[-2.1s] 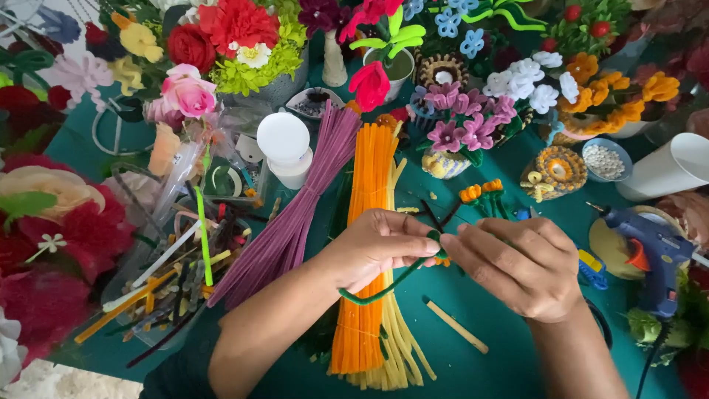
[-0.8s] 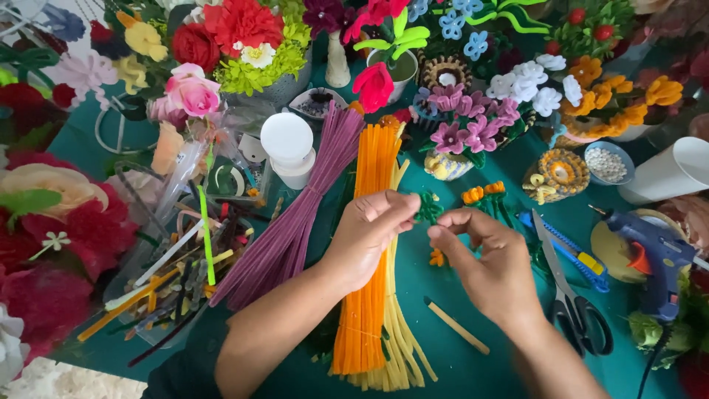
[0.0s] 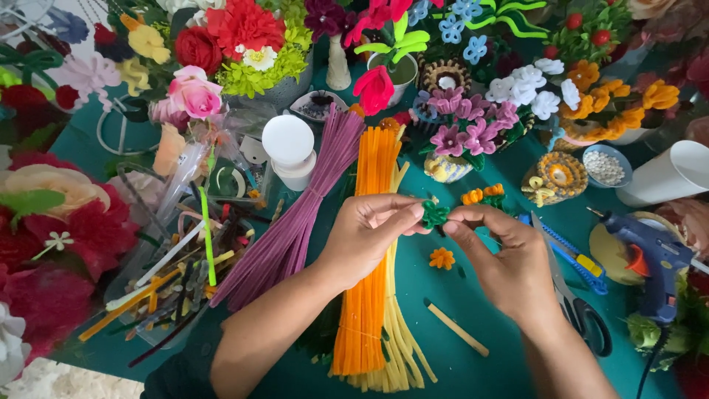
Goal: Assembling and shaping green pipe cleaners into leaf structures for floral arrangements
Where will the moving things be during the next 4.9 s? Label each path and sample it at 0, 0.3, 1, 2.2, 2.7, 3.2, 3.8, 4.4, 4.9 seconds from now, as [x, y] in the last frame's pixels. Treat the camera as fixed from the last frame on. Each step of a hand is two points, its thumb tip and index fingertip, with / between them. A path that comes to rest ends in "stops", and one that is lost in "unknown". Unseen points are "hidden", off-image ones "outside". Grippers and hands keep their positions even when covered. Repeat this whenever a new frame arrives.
dark green pipe cleaner: [435, 217] [436, 221] [443, 236] [432, 224] [442, 221] [444, 224] [444, 222] [433, 209] [426, 210]
left hand: [423, 213]/[433, 209] [427, 221]/[435, 211] [434, 238]/[445, 228] [425, 230]/[426, 215] [426, 238]/[433, 222] [419, 206]/[433, 200] [432, 234]/[440, 224] [420, 216]/[426, 206] [423, 216]/[425, 209]
right hand: [449, 223]/[444, 223] [448, 224]/[444, 222] [449, 229]/[445, 220] [445, 245]/[438, 235] [476, 220]/[469, 202] [490, 212]/[479, 211] [457, 212]/[457, 208] [424, 223]/[435, 204] [435, 217]/[436, 215]

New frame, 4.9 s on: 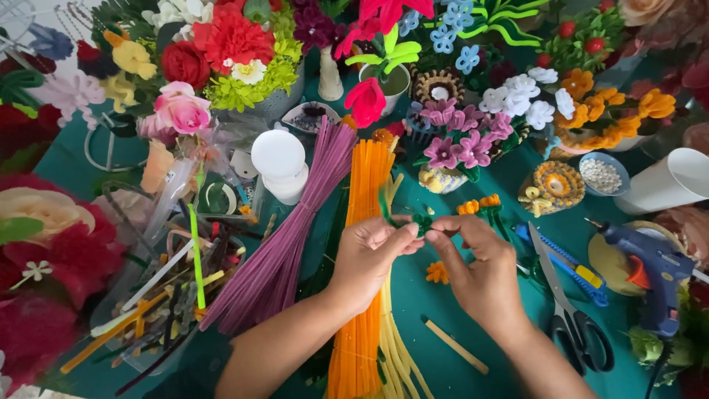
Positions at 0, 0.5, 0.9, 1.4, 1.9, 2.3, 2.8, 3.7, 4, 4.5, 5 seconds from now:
dark green pipe cleaner: [421, 225] [420, 230] [419, 230] [423, 230] [429, 227] [435, 236] [426, 236] [428, 255] [428, 229] [421, 229] [423, 237]
left hand: [417, 232]/[419, 224] [420, 233]/[420, 228] [417, 232]/[419, 228] [424, 239]/[424, 229] [432, 242]/[432, 220] [435, 248]/[440, 224] [415, 225]/[421, 222] [419, 237]/[421, 240] [396, 212]/[400, 220] [410, 229]/[416, 221] [404, 231]/[407, 231]
right hand: [430, 232]/[431, 231] [432, 241]/[424, 254] [428, 239]/[428, 237] [437, 235]/[433, 241] [440, 228]/[433, 229] [450, 233]/[443, 231] [429, 255]/[430, 251] [432, 267]/[431, 284] [423, 274]/[433, 275] [431, 247]/[431, 237] [409, 262]/[437, 224]

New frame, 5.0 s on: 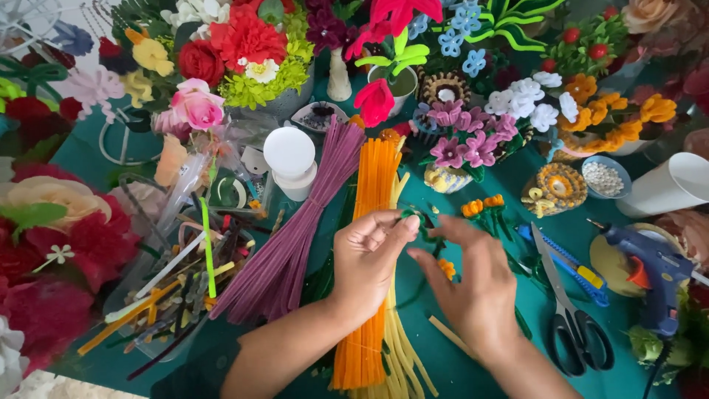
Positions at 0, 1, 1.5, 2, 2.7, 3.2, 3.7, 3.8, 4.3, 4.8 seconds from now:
dark green pipe cleaner: [430, 233] [434, 230] [436, 230] [437, 227] [443, 236] [439, 226] [445, 226] [446, 228] [438, 230] [427, 232]
left hand: [412, 226]/[414, 226] [421, 226]/[428, 216] [428, 223]/[432, 216] [431, 235]/[432, 229] [432, 240]/[427, 240] [427, 225]/[431, 216] [421, 226]/[421, 211] [423, 228]/[423, 214] [428, 236]/[425, 227] [421, 245]/[421, 232]
right hand: [415, 258]/[444, 220] [439, 245]/[431, 248] [445, 235]/[434, 239] [446, 231]/[444, 233] [453, 237]/[446, 238] [449, 228]/[442, 234] [457, 230]/[440, 232] [461, 234]/[441, 235] [434, 249]/[434, 234] [428, 252]/[434, 236]

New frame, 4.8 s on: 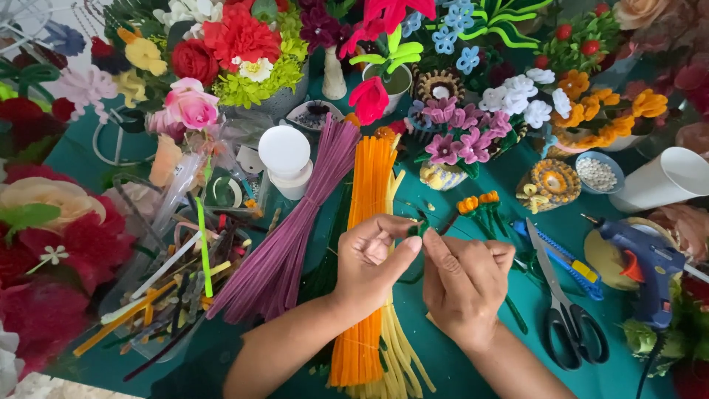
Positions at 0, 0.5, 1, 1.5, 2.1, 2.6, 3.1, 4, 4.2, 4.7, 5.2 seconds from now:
dark green pipe cleaner: [421, 229] [424, 227] [430, 238] [408, 222] [408, 220] [410, 235] [424, 248] [462, 244] [455, 256] [430, 258] [443, 242]
left hand: [415, 243]/[415, 230] [414, 228]/[415, 223] [425, 223]/[428, 221] [380, 187]/[381, 184] [384, 199]/[387, 193] [393, 197]/[395, 188] [417, 220]/[417, 210] [439, 255]/[439, 237] [446, 260]/[454, 247] [427, 241]/[437, 226] [428, 240]/[434, 226]
right hand: [423, 250]/[428, 234] [412, 249]/[420, 246] [461, 216]/[438, 226] [422, 239]/[404, 250] [411, 253]/[395, 273] [415, 244]/[402, 280] [434, 251]/[413, 265] [482, 247]/[461, 248] [464, 256]/[449, 272] [430, 286]/[428, 274] [448, 258]/[450, 245]

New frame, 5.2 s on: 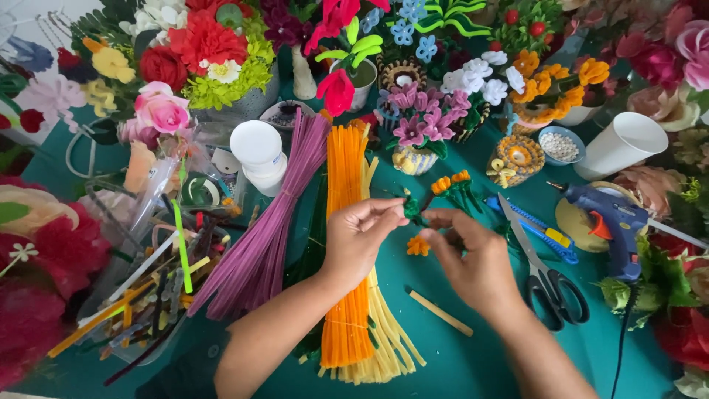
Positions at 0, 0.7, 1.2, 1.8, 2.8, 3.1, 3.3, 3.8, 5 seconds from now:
dark green pipe cleaner: [417, 216] [432, 232] [427, 217] [426, 224] [421, 223] [430, 229] [439, 236] [418, 222] [400, 222]
left hand: [402, 215]/[407, 201] [418, 236]/[420, 230] [404, 222]/[405, 217] [407, 217]/[415, 205] [419, 229]/[418, 216] [422, 234]/[425, 226] [419, 233]/[425, 233] [417, 233]/[416, 226] [374, 196]/[368, 191]
right hand: [424, 231]/[424, 219] [441, 222]/[432, 226] [449, 223]/[439, 225] [436, 223]/[430, 213] [438, 227]/[428, 220] [440, 221]/[433, 237] [444, 230]/[437, 233] [437, 229]/[413, 224] [447, 237]/[424, 228]

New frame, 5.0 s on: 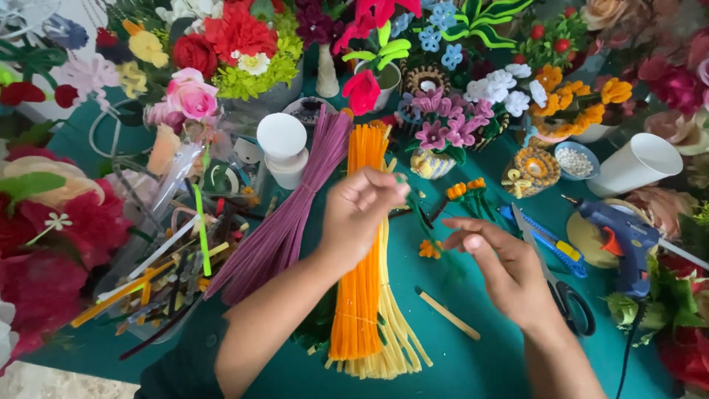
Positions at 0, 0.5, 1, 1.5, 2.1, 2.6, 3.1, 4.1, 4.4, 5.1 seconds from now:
dark green pipe cleaner: [425, 222] [445, 225] [452, 234] [452, 236] [449, 238] [446, 250] [450, 258] [453, 260] [453, 258] [450, 254]
left hand: [402, 194]/[396, 189] [429, 222]/[438, 199] [442, 238]/[443, 211] [444, 242]/[444, 200] [440, 239]/[446, 184] [443, 251]/[452, 188] [441, 251]/[447, 189] [444, 249]/[455, 186] [445, 246]/[444, 182] [441, 235]/[438, 167]
right hand: [469, 241]/[445, 231] [448, 243]/[442, 261] [450, 247]/[454, 243] [452, 247]/[451, 247] [450, 263]/[455, 236] [456, 261]/[450, 245] [451, 243]/[449, 235] [462, 238]/[459, 236] [462, 235]/[449, 223] [480, 238]/[471, 272]

